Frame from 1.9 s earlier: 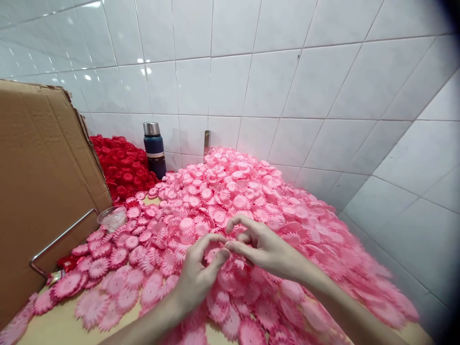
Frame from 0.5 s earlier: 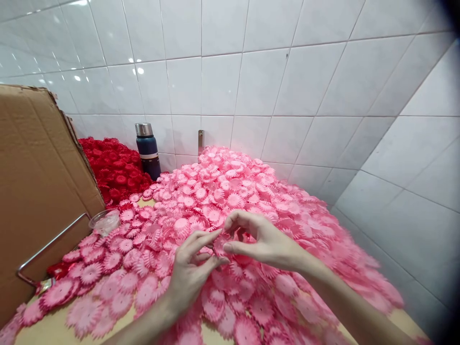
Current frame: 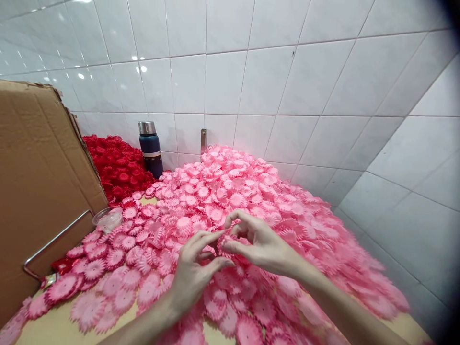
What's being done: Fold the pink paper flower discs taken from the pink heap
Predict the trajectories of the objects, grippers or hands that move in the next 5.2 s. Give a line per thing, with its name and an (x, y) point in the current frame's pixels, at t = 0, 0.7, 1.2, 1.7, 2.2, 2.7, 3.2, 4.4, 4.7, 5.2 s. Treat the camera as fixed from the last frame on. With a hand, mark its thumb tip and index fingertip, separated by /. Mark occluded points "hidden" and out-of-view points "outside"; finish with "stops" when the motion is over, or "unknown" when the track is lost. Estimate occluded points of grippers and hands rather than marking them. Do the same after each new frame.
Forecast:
small stack of pink paper flower discs: (224, 244) (218, 240) (210, 232) (220, 242) (218, 243) (219, 242) (219, 241) (221, 241) stops
pink paper flower disc: hidden (227, 231) (277, 186) hidden hidden hidden hidden hidden hidden hidden
left hand: (232, 259)/(228, 233) (221, 244)/(219, 236) (210, 234)/(208, 229) (226, 254)/(223, 236) (230, 257)/(222, 235) (220, 240)/(223, 239) (221, 240)/(227, 241) (220, 241)/(215, 237) (218, 239)/(211, 239) (222, 241)/(217, 239)
right hand: (224, 243)/(226, 232) (228, 219)/(229, 228) (268, 190)/(279, 184) (219, 244)/(219, 230) (220, 236)/(221, 233) (220, 241)/(226, 237) (223, 239)/(223, 236) (227, 235)/(223, 236) (237, 211)/(235, 219) (228, 235)/(227, 225)

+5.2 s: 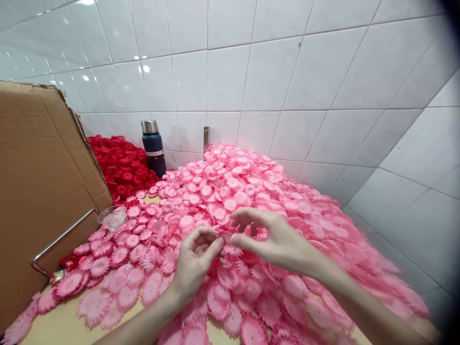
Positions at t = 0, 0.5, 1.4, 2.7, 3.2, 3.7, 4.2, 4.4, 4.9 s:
left hand: (225, 240)/(220, 238) (227, 243)/(226, 242) (227, 244)/(220, 237) (222, 239)/(216, 241) (224, 243)/(223, 239) (227, 247)/(224, 238) (223, 245)/(218, 236) (223, 244)/(219, 236) (225, 250)/(222, 237)
right hand: (231, 234)/(230, 223) (230, 236)/(229, 233) (225, 239)/(226, 244) (248, 213)/(259, 225) (230, 239)/(227, 234) (227, 240)/(221, 239) (227, 250)/(231, 252) (228, 244)/(234, 253) (229, 242)/(234, 250)

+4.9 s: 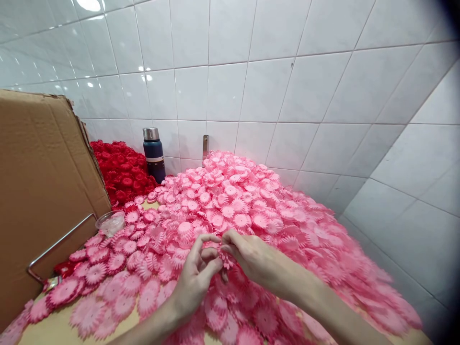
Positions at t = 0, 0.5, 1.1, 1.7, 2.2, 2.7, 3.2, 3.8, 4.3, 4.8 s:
left hand: (223, 257)/(220, 244) (223, 255)/(219, 246) (228, 253)/(223, 245) (229, 255)/(225, 246) (234, 261)/(226, 250) (231, 258)/(225, 250) (224, 253)/(219, 246) (230, 256)/(220, 247) (226, 254)/(219, 248) (226, 253)/(220, 249)
right hand: (228, 249)/(232, 257) (222, 247)/(230, 257) (231, 243)/(232, 250) (260, 204)/(263, 199) (231, 259)/(229, 254) (229, 247)/(226, 247) (225, 262)/(227, 261) (233, 241)/(232, 248) (232, 236)/(228, 234) (233, 230)/(238, 240)

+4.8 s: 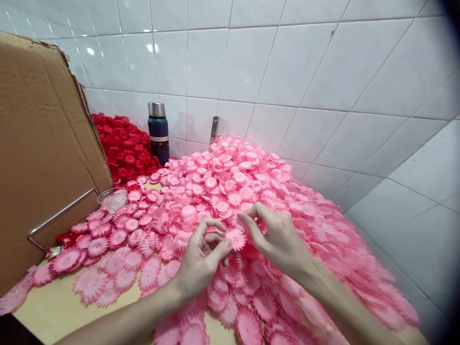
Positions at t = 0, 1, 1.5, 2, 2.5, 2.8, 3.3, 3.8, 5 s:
small stack of pink paper flower discs: (235, 238) (225, 234) (240, 242) (234, 239) (232, 241) (233, 242) (232, 244) (229, 243) (227, 239)
left hand: (232, 238)/(224, 234) (225, 232)/(220, 224) (233, 239)/(235, 242) (238, 244)/(234, 243) (239, 247)/(239, 250) (237, 247)/(239, 250) (240, 253)/(239, 253) (231, 240)/(233, 250) (231, 244)/(234, 248)
right hand: (241, 216)/(245, 227) (263, 200)/(271, 189) (236, 244)/(229, 238) (239, 238)/(233, 234) (239, 240)/(237, 241) (240, 239)/(239, 242) (232, 238)/(233, 238) (228, 248)/(228, 242) (238, 239)/(223, 240)

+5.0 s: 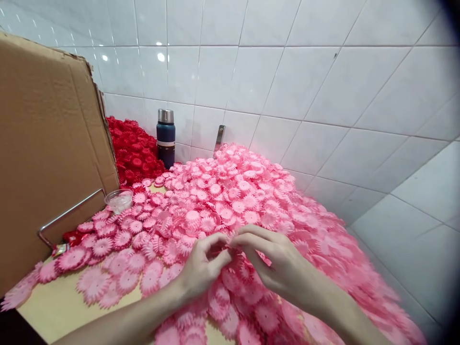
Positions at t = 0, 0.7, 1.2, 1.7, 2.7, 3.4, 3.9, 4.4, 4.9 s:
small stack of pink paper flower discs: (231, 246) (242, 256) (241, 247) (239, 248) (251, 241) (236, 241) (236, 240) (238, 242) (247, 236)
left hand: (235, 251)/(238, 256) (245, 256)/(247, 266) (239, 249)/(241, 248) (240, 254)/(241, 246) unknown
right hand: (243, 247)/(229, 247) (280, 204)/(283, 201) (243, 249)/(242, 251) (242, 246)/(245, 247) (252, 244)/(254, 243) (239, 237)/(239, 236) (237, 231)/(240, 237) (251, 218)/(255, 229) (263, 209)/(263, 221)

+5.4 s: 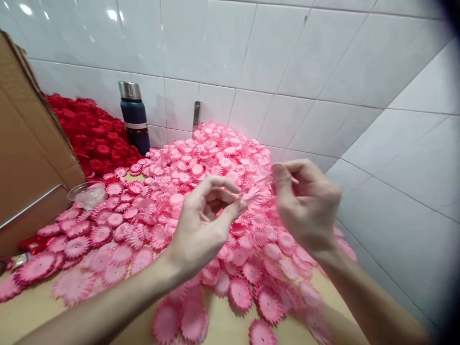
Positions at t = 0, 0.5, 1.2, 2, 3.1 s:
small stack of pink paper flower discs: (251, 192) (244, 155) (241, 183) (237, 192) (247, 185)
left hand: (243, 204)/(238, 200) (242, 156)/(246, 154) (242, 186)/(239, 180) (246, 202)/(245, 193) (248, 193)/(247, 183)

